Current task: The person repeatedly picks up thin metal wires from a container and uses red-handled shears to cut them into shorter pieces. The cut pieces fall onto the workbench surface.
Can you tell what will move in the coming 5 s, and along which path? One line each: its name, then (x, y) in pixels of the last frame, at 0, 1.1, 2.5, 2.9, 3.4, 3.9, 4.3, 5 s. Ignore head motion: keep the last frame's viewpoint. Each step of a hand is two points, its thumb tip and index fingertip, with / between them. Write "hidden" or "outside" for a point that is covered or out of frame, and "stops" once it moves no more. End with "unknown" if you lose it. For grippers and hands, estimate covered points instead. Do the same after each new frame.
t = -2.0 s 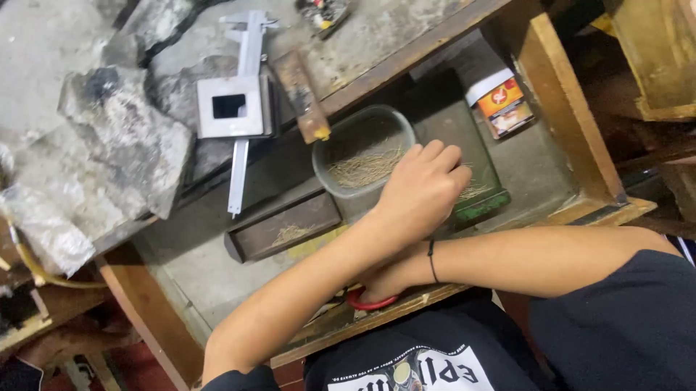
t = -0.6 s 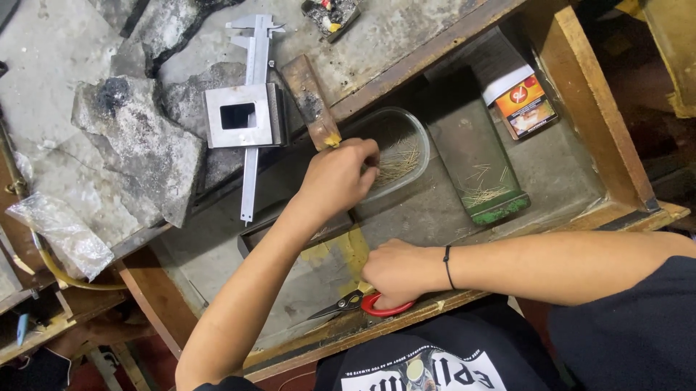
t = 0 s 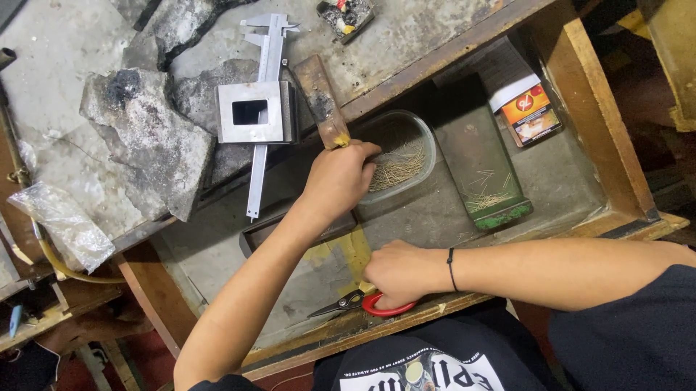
red and yellow handled shears: (361, 299) (356, 291) (339, 245) (346, 223) (338, 244) (330, 222) (287, 278) (295, 253)
left hand: (369, 165)/(377, 152) (365, 193)/(370, 185) (266, 250)/(272, 245) (268, 251)/(272, 246) (242, 260)/(246, 253) (233, 245)/(237, 237) (259, 243)/(264, 234) (276, 235)/(282, 226)
right hand: (379, 306)/(388, 286) (372, 301)/(385, 279) (350, 255)/(357, 236) (372, 239)/(367, 215) (360, 235)/(349, 228) (361, 222)/(349, 212) (280, 271)/(287, 269) (286, 260)/(279, 249)

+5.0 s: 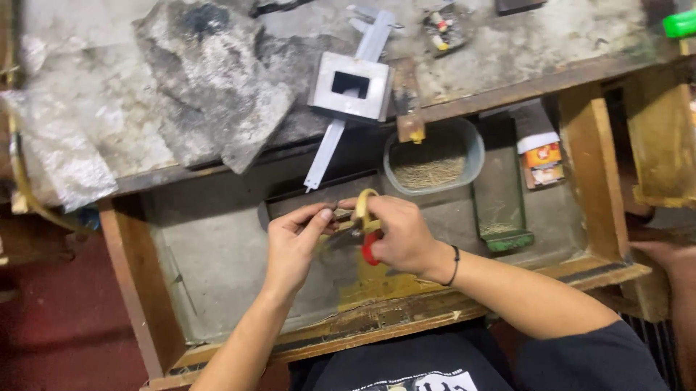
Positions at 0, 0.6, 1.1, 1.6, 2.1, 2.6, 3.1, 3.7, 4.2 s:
red and yellow handled shears: (364, 228) (349, 245) (346, 249) (345, 249) (345, 247) (338, 247) (343, 245) stops
left hand: (329, 211)/(333, 205) (334, 215)/(342, 210) (337, 217)/(345, 215) (341, 221)/(347, 218) (330, 217)/(336, 210) (328, 216)/(332, 208) (331, 218)/(335, 215) (334, 219)/(341, 217) (336, 223)/(337, 218)
right hand: (347, 235)/(353, 220) (335, 228)/(347, 225) (338, 229)/(343, 226) (340, 231)/(348, 229) (339, 231)/(345, 223) (346, 227)/(347, 221) (345, 223)/(351, 222) (337, 230)/(342, 221) (338, 239)/(350, 227)

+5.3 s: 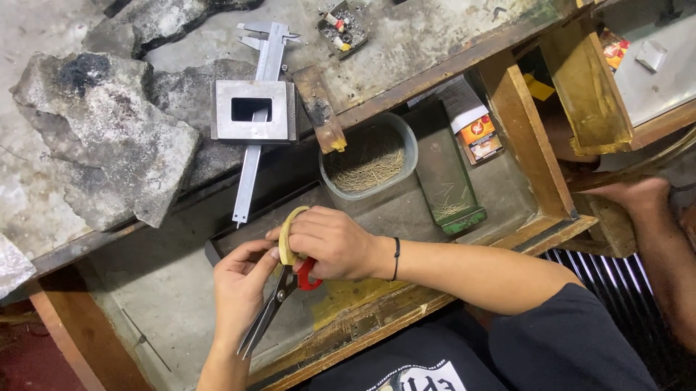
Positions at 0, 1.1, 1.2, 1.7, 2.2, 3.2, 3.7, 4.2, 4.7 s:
red and yellow handled shears: (287, 280) (289, 281) (290, 280) (301, 312) (299, 313) (312, 234) (317, 216) (306, 207) (337, 207)
small bunch of thin metal wires: hidden hidden hidden hidden (259, 223) (277, 241) (285, 243) (275, 238) (260, 234)
left hand: (278, 251)/(278, 244) (282, 252)/(285, 253) (279, 251)/(281, 249) (234, 218)/(245, 211) (252, 218)/(256, 211) (280, 250)/(281, 243) (286, 251)/(287, 248) (278, 246)/(280, 251) (262, 243)/(259, 254)
right hand: (287, 249)/(291, 251) (295, 248)/(298, 252) (298, 248)/(296, 253) (279, 293)/(293, 284) (272, 293)/(287, 286) (281, 249)/(294, 233) (289, 243)/(299, 229) (278, 230)/(291, 218) (309, 229)/(319, 214)

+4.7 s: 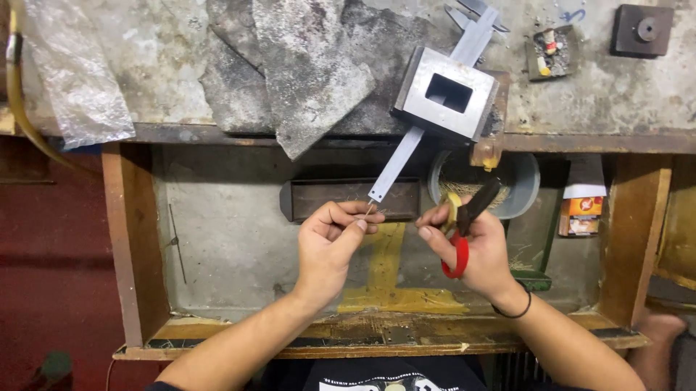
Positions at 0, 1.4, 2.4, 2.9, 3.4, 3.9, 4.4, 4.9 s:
red and yellow handled shears: (459, 226) (457, 226) (429, 239) (428, 238) (423, 237) (420, 251) (417, 257) (411, 252)
small bunch of thin metal wires: (368, 212) (369, 208) (370, 210) (370, 211) (369, 212) (366, 225) (367, 229) (362, 226)
right hand: (417, 231)/(434, 222) (418, 233)/(433, 226) (422, 269)/(437, 261) (418, 267)/(435, 260) (414, 263)/(430, 261) (410, 276)/(434, 272) (406, 279)/(431, 277) (404, 272)/(428, 274)

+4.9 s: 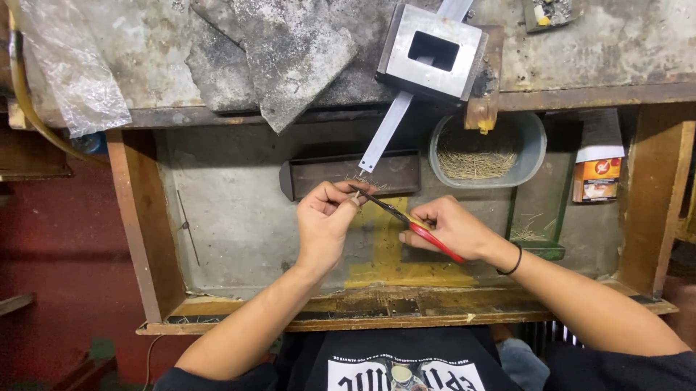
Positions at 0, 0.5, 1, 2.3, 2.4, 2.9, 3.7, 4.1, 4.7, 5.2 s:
red and yellow handled shears: (410, 222) (402, 216) (402, 217) (400, 277) (398, 276) (401, 279) stops
left hand: (357, 199)/(350, 204) (356, 195)/(352, 197) (344, 201)/(342, 203) (571, 220)/(563, 220) (564, 198)/(560, 198) (458, 154)/(471, 148) (471, 160)/(477, 153) (478, 163)/(478, 158) (476, 166)/(482, 161) (486, 161)/(517, 134)
right hand: (404, 241)/(428, 242) (401, 234)/(422, 238) (396, 231)/(423, 239) (403, 285)/(412, 273) (409, 288)/(416, 271) (419, 291)/(425, 269) stops

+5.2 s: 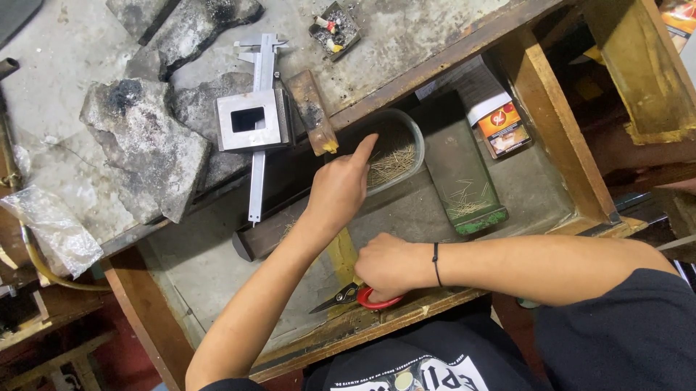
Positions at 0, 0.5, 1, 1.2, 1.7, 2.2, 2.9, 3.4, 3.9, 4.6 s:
red and yellow handled shears: (356, 293) (369, 302) (316, 214) (302, 228) (301, 237) (298, 248) (281, 262) (286, 261) (282, 266) (303, 233)
small bunch of thin metal wires: hidden hidden (302, 228) (290, 241) (281, 244) (282, 247) (279, 243) (280, 246) (275, 246) (286, 244)
left hand: (363, 169)/(373, 136) (345, 202)/(347, 191) (306, 235)/(303, 224) (297, 246)/(295, 236) (280, 248)/(285, 241) (286, 247)/(290, 238) (283, 243)/(292, 235) (287, 250)/(291, 237) (284, 247)/(287, 240) (286, 250)/(293, 242)
right hand: (373, 299)/(377, 277) (388, 303)/(391, 280) (304, 233)/(311, 228) (289, 242)/(292, 239) (281, 242)/(284, 235) (286, 252)/(284, 243) (273, 259)/(258, 238) (272, 252)/(267, 238) (272, 252)/(260, 238) (285, 248)/(289, 241)

